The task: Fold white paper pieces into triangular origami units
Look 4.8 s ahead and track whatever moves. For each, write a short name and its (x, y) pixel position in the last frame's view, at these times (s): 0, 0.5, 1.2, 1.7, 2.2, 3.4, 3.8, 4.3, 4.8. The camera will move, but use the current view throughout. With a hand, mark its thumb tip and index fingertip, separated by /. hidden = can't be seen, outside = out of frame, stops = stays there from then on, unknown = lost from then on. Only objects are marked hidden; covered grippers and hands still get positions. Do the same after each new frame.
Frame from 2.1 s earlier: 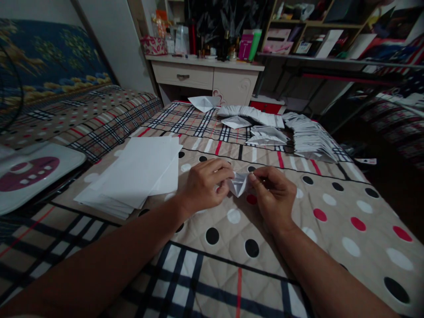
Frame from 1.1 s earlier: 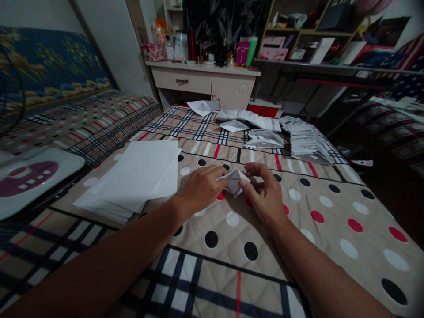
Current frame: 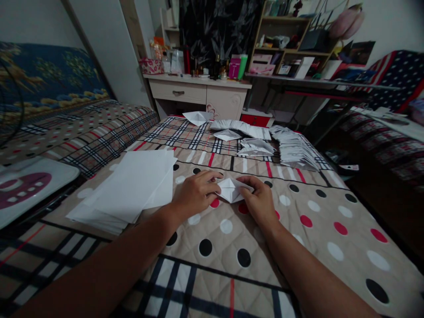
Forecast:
folded white origami boat: (230, 189) (230, 189) (230, 191) (232, 188) (229, 185) (226, 188) (223, 187) stops
left hand: (214, 191)/(219, 194) (211, 187)/(216, 190) (218, 196)/(222, 197) (219, 199)/(226, 196) (220, 192)/(221, 190) (221, 196)/(223, 196) (222, 188)/(219, 186) (221, 192)/(217, 179) (223, 189)/(223, 189)

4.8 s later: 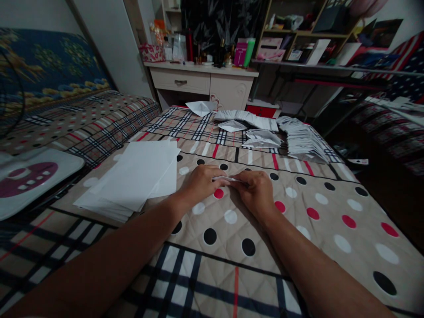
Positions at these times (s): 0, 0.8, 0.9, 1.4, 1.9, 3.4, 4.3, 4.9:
folded white origami boat: (226, 179) (229, 176) (231, 176) (229, 171) (240, 171) (226, 174) (229, 172) (249, 166)
left hand: (228, 180)/(228, 180) (218, 160)/(214, 173) (219, 158)/(213, 172) (229, 170)/(221, 181) (238, 172)/(230, 189) (213, 172)/(221, 165) (229, 168)/(223, 162) (230, 172)/(236, 167)
right hand: (233, 180)/(230, 184) (243, 168)/(239, 174) (246, 165)/(240, 171) (245, 165)/(242, 168) (233, 173)/(234, 186) (241, 174)/(238, 176) (243, 174)/(237, 172) (262, 161)/(259, 159)

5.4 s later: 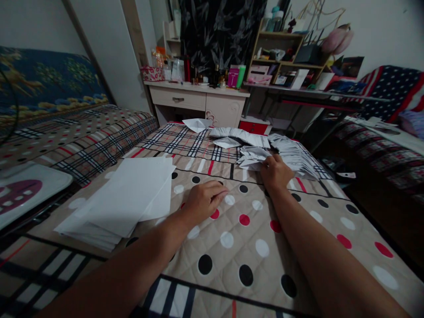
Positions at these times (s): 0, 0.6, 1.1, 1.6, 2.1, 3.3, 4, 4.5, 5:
white paper sheet: (158, 201) (158, 201) (158, 201) (158, 201) (158, 201) (158, 201) (158, 199) (157, 201) (172, 214)
left hand: (226, 193)/(231, 192) (225, 199)/(230, 200) (217, 184)/(220, 182) (178, 178)/(170, 166) (169, 178)/(163, 173) unknown
right hand: (266, 162)/(265, 163) (265, 161)/(264, 158) (223, 192)/(222, 189) (212, 201)/(209, 197) (213, 200)/(210, 197) (212, 200)/(209, 198) (172, 212)/(176, 215) (168, 216)/(168, 216) (202, 220)/(198, 225)

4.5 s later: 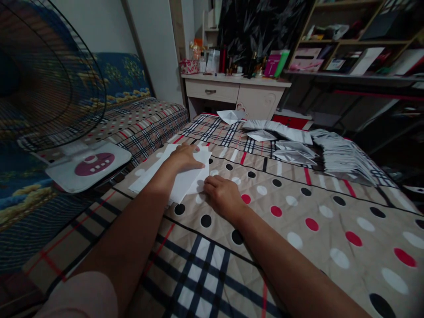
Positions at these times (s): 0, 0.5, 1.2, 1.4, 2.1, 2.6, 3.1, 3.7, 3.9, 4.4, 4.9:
white paper sheet: (195, 181) (209, 193) (260, 163) (271, 166) (256, 181) (259, 180) (256, 188) (257, 186) (261, 190) (262, 194) (261, 193)
left hand: (203, 166)/(197, 151) (214, 179)/(217, 159) (230, 152)/(233, 155) (251, 161)/(252, 167) (238, 185)/(242, 183) (243, 186)/(241, 185) (242, 184)/(239, 168) (246, 180)/(241, 176) (251, 181)/(247, 179) (247, 174)/(243, 181) (247, 174)/(240, 181)
right hand: (207, 193)/(207, 194) (237, 202)/(233, 205) (297, 174)/(298, 177) (316, 166)/(319, 170) (276, 195)/(270, 185) (277, 201)/(277, 204) (274, 192)/(281, 198) (274, 186)/(284, 195) (282, 192)/(285, 199) (286, 193)/(283, 198) (290, 192)/(294, 195)

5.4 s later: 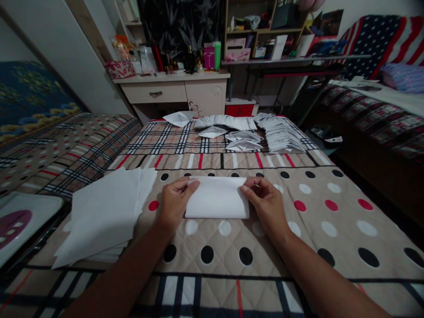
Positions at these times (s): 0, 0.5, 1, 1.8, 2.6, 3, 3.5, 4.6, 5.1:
left hand: (200, 182)/(199, 185) (200, 183)/(199, 186) (197, 181)/(197, 180) (198, 182)/(197, 183) (197, 182)/(195, 185) (197, 182)/(196, 185) (196, 182)/(195, 185) (196, 181)/(188, 177) (196, 181)/(187, 177)
right hand: (241, 186)/(247, 186) (243, 186)/(247, 189) (246, 184)/(251, 188) (246, 182)/(253, 188) (246, 183)/(253, 190) (246, 183)/(253, 189) (246, 183)/(253, 189) (241, 183)/(244, 178) (235, 186)/(241, 184)

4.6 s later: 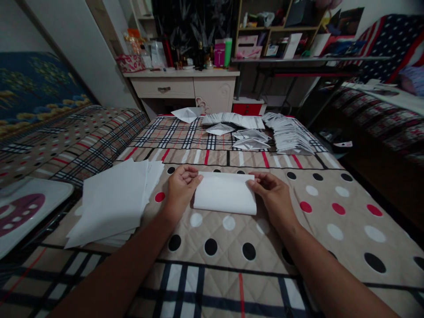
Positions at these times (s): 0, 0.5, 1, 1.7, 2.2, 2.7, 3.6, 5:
left hand: (203, 176)/(195, 171) (203, 175)/(194, 172) (203, 175)/(194, 172) (202, 174)/(194, 171) (203, 175)/(195, 171) (202, 183)/(205, 179) (214, 213)/(213, 187) (215, 212)/(214, 187)
right hand: (247, 180)/(251, 175) (242, 183)/(247, 181) (249, 180)/(255, 174) (251, 180)/(256, 183) (252, 180)/(257, 185) (247, 187)/(252, 190) (248, 184)/(251, 181) (234, 191)/(242, 179)

